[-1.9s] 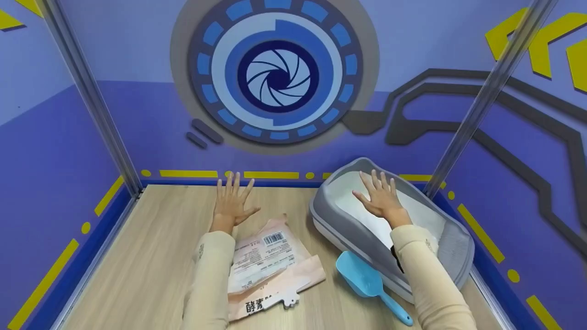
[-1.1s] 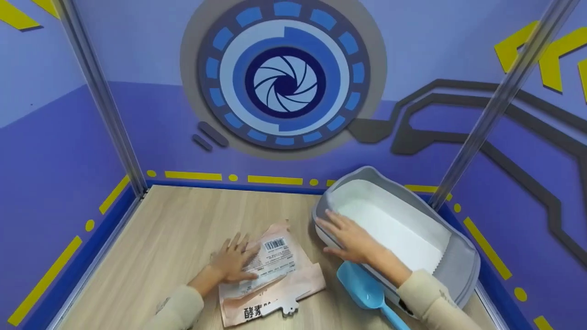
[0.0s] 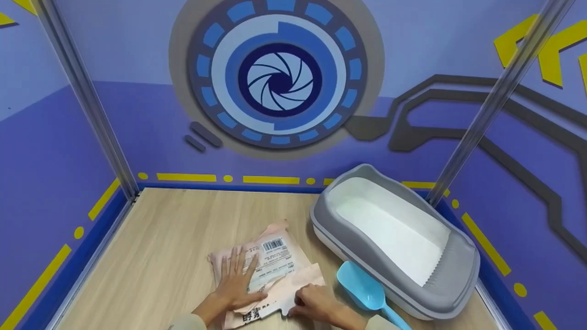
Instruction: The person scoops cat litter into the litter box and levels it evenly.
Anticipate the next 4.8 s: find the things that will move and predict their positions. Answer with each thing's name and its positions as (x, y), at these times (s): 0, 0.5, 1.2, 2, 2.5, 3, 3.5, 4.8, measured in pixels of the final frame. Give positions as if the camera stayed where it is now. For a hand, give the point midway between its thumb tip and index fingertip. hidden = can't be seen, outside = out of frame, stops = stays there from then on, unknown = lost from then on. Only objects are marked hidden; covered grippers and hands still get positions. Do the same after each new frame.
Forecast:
pink cat litter bag: (264, 275) (265, 260) stops
white bag clip: (283, 307) (289, 287) (284, 276) (284, 281) (285, 287) (298, 297) stops
left hand: (266, 277) (269, 260) (261, 256) (260, 257) unknown
right hand: (297, 312) (301, 290) (296, 273) (294, 279) (296, 285) (304, 301) (309, 300) (306, 266)

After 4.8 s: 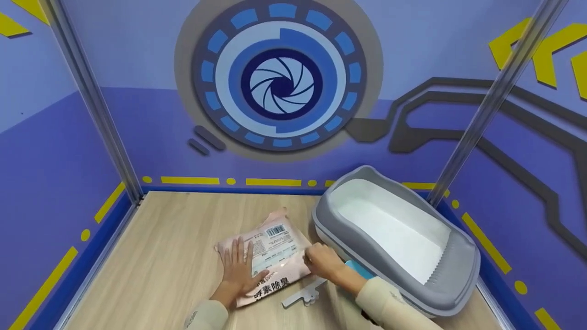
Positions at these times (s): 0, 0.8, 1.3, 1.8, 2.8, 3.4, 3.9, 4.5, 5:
left hand: (263, 258) (263, 258) (258, 276) (266, 303) (267, 313) (272, 299) (268, 301) (264, 292) (270, 300)
right hand: (309, 265) (304, 258) (314, 265) (322, 279) (330, 279) (337, 285) (341, 289) (331, 291) (336, 297)

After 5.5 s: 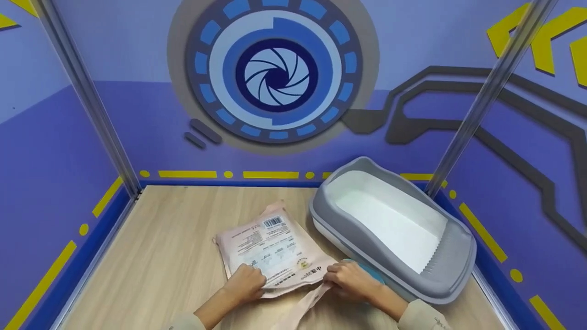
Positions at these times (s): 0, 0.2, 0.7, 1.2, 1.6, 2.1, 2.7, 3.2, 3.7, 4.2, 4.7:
blue plastic scoop: (367, 272) (367, 272) (367, 272) (367, 272) (367, 272) (367, 272) (367, 272) (363, 271) (359, 270) (356, 269) (353, 254)
left hand: (262, 289) (263, 286) (254, 255) (255, 252) (265, 258) (260, 241) (261, 269) (262, 272) stops
right hand: (331, 287) (332, 288) (327, 285) (312, 277) (310, 284) (313, 290) (333, 292) unknown

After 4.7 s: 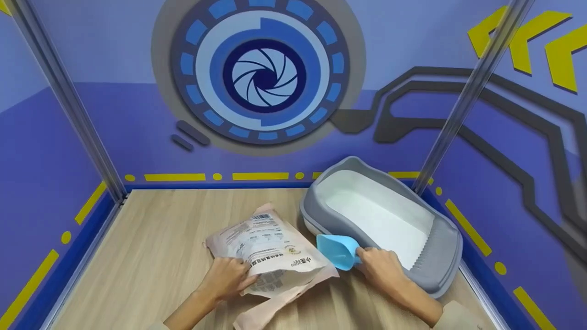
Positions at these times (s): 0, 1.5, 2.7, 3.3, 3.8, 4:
pink cat litter bag: (265, 252) (265, 246) (268, 240) stops
blue plastic scoop: (344, 253) (310, 268) (297, 258) (286, 256) stops
left hand: (252, 278) (259, 252) (267, 245) stops
right hand: (363, 263) (332, 271) (311, 264) (299, 263) stops

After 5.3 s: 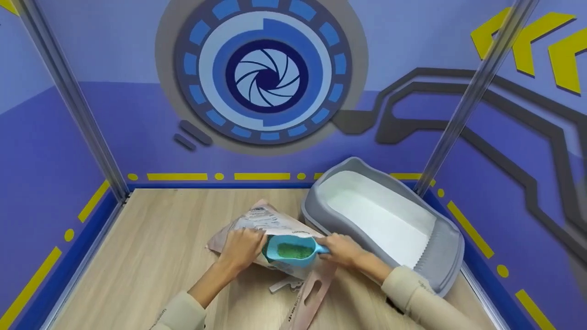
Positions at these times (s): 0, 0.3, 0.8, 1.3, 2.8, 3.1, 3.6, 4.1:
blue plastic scoop: (298, 249) (314, 242) (355, 196) (380, 195) (400, 212) (408, 209) (372, 197) (333, 236)
left hand: (266, 241) (264, 244) (261, 256) (258, 258) (259, 262) (259, 262) (257, 257) (259, 251)
right hand: (322, 255) (342, 245) (377, 210) (392, 210) (410, 224) (413, 221) (386, 207) (360, 238)

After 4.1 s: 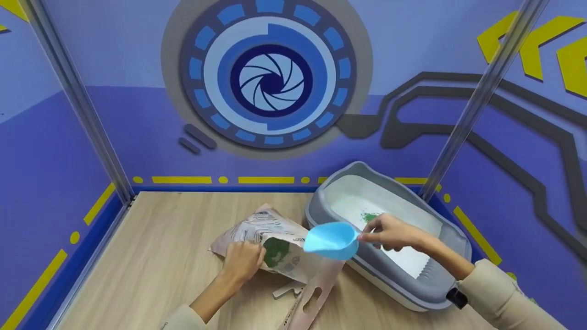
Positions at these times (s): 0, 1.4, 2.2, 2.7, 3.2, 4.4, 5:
blue plastic scoop: (337, 241) (288, 258) (284, 262) (289, 262) (299, 265) (368, 198) (384, 208)
left hand: (262, 256) (261, 258) (261, 259) (260, 260) (259, 259) (259, 268) (261, 270)
right hand: (364, 244) (296, 261) (288, 266) (298, 272) (321, 282) (386, 221) (392, 224)

